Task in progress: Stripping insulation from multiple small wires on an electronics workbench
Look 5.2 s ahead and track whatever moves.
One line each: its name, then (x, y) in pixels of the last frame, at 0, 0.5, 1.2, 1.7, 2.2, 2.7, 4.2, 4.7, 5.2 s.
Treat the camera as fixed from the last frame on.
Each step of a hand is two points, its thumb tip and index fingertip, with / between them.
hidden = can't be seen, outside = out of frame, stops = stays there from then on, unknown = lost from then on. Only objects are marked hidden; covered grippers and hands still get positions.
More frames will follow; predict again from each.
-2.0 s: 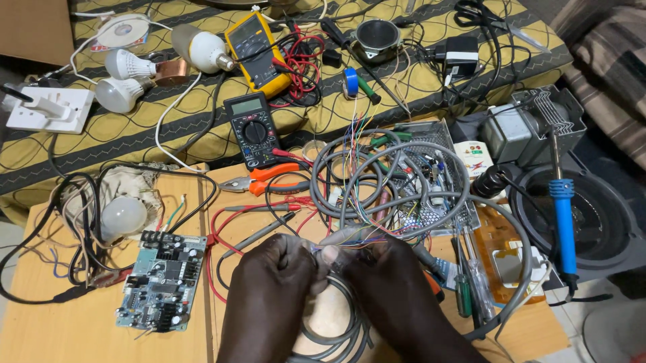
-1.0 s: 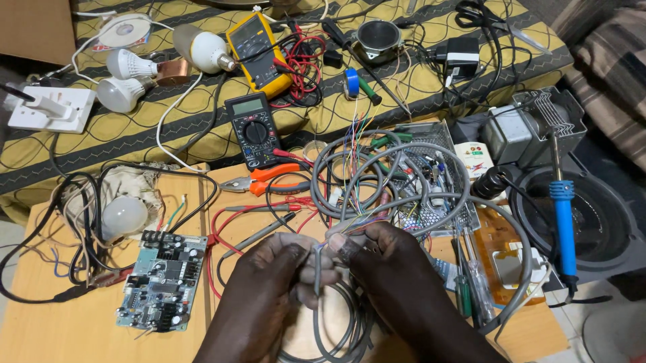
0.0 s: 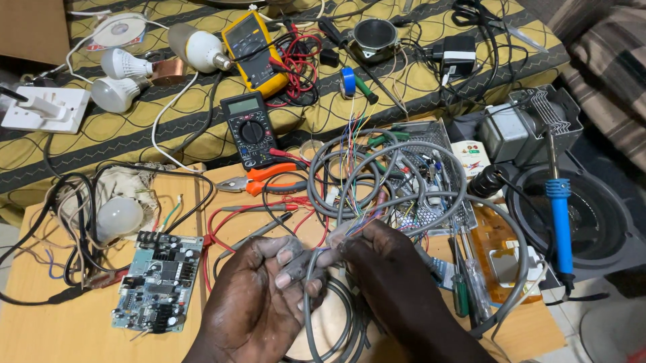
grey multi-core cable with exposed coloured wires: (308, 275) (305, 262) (325, 245) (344, 255) (318, 228) (329, 228) (340, 240) (328, 235) (325, 235)
left hand: (288, 242)/(280, 266) (304, 241)/(303, 238) (319, 247)/(323, 272) (336, 262)/(343, 269) (309, 232)/(322, 247) (315, 237)/(328, 236) (337, 255)/(338, 216) (319, 244)/(324, 219) (318, 242)/(324, 217)
right hand: (343, 247)/(322, 262) (332, 241)/(337, 251) (337, 227)/(369, 264) (353, 218)/(351, 234) (339, 238)/(329, 258) (357, 210)/(360, 242) (363, 230)/(353, 217) (344, 233)/(339, 228) (342, 234)/(338, 225)

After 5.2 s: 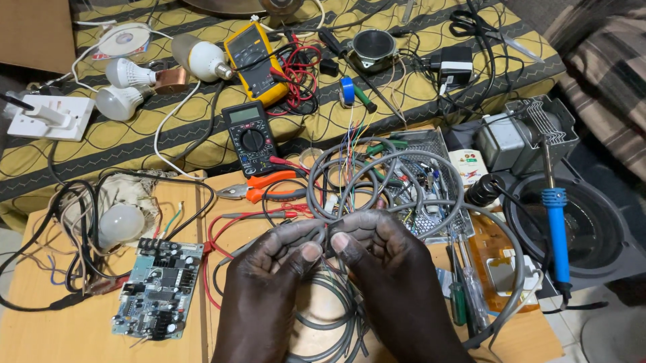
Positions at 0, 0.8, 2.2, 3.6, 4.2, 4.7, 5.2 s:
grey multi-core cable with exposed coloured wires: (324, 242) (329, 245) (334, 245) (328, 239) (342, 255) (348, 264) (362, 266)
left hand: (318, 249)/(323, 224) (317, 252)/(326, 234) (323, 250)/(334, 235) (317, 246)/(318, 235) (322, 257)/(333, 260) (326, 261)/(343, 268) (353, 271)/(370, 267)
right hand: (340, 241)/(337, 232) (343, 243)/(338, 239) (352, 239)/(346, 236) (336, 248)/(337, 240) (360, 228)/(370, 263) (347, 258)/(357, 282) (356, 271)/(350, 273)

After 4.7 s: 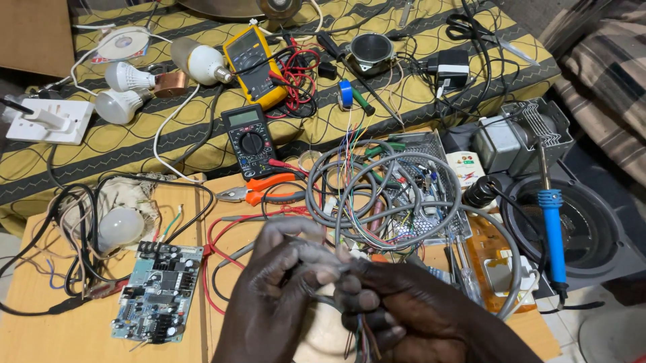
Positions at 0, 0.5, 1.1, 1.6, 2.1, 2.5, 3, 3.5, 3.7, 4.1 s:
grey multi-core cable with exposed coloured wires: (343, 268) (358, 270) (338, 259) (303, 303) (314, 259) (317, 258) (330, 255) (315, 244) stops
left hand: (321, 265)/(339, 272) (348, 276)/(365, 271) (325, 256)/(333, 258) (290, 277)/(261, 311) (303, 272)/(315, 276) (303, 266)/(313, 268) (330, 265)/(336, 276) (315, 255)/(320, 245) (313, 254)/(315, 243) (309, 256)/(311, 240)
right hand: (343, 262)/(353, 286) (353, 274)/(346, 277) (337, 255)/(330, 285) (305, 283)/(321, 306) (321, 239)/(318, 255) (323, 233)/(331, 259) (330, 243)/(339, 262) (355, 240)/(331, 229) (344, 238)/(333, 200) (332, 248)/(326, 234)

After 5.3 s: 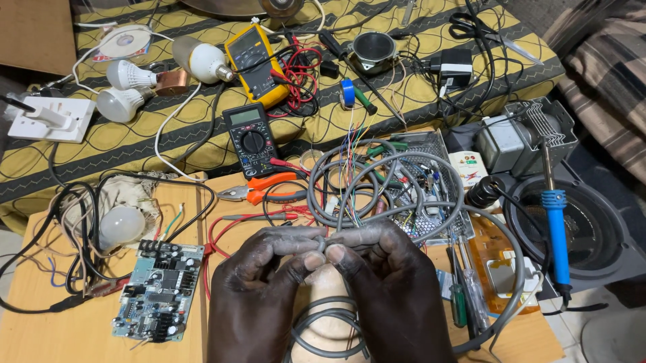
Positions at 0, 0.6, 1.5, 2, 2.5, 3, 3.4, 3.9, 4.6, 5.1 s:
grey multi-core cable with exposed coloured wires: (322, 246) (323, 250) (324, 256) (324, 245) (325, 242) (353, 261) (349, 266) (340, 246) (324, 245) (330, 258)
left hand: (314, 258)/(322, 243) (311, 260)/(323, 251) (319, 264)/(326, 263) (316, 257)/(317, 252) (315, 249)/(318, 252) (344, 275)/(351, 274) (351, 279)/(364, 283) (331, 260)/(337, 262) (322, 257)/(325, 252) (325, 262)/(316, 253)
right hand: (336, 251)/(334, 243) (335, 256)/(335, 253) (339, 262)/(333, 263) (342, 251)/(340, 245) (345, 229)/(348, 242) (352, 230)/(373, 253) (351, 251)/(362, 267) (351, 230)/(341, 239) (364, 240)/(356, 218) (352, 241)/(343, 221)

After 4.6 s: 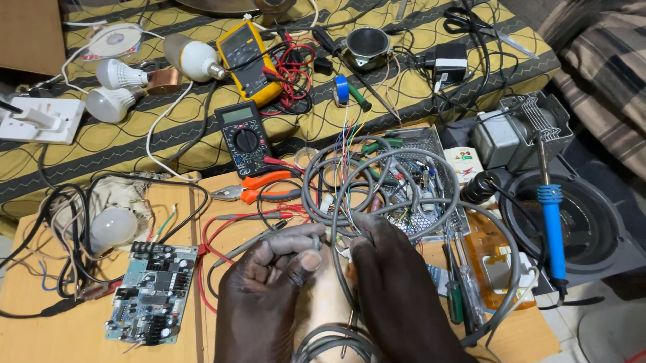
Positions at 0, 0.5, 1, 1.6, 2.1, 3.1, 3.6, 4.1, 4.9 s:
grey multi-core cable with exposed coloured wires: (317, 244) (324, 257) (340, 262) (325, 251) (351, 265) (325, 247) (317, 243) stops
left hand: (315, 257)/(318, 251) (319, 261)/(309, 253) (335, 275)/(340, 272) (317, 258)/(325, 262) (344, 276)/(352, 276) (323, 262)/(330, 254) (316, 258)/(320, 248) (314, 255)/(321, 248) (316, 256)/(325, 255)
right hand: (357, 238)/(350, 216) (345, 240)/(337, 219) (358, 223)/(355, 239) (329, 230)/(360, 260) (340, 230)/(345, 244) (373, 220)/(361, 194) (336, 244)/(329, 242) (333, 245)/(327, 248) (332, 249)/(331, 247)

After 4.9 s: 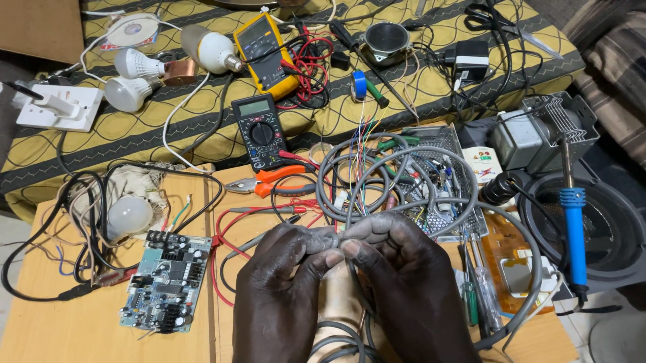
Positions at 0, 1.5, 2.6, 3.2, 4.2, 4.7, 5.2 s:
grey multi-core cable with exposed coloured wires: (336, 241) (336, 244) (365, 261) (352, 248) (340, 243) (341, 246) (343, 251)
left hand: (334, 251)/(342, 250) (332, 256)/(338, 245) (358, 269)/(375, 274) (345, 257)/(364, 254) (334, 251)/(350, 242) (330, 254)/(347, 247) (326, 260)/(346, 256)
right hand: (349, 245)/(348, 243) (354, 249)/(348, 247) (361, 234)/(369, 256) (361, 242)/(363, 262) (359, 243)/(348, 242) (358, 250)/(348, 246) (360, 255)/(349, 251)

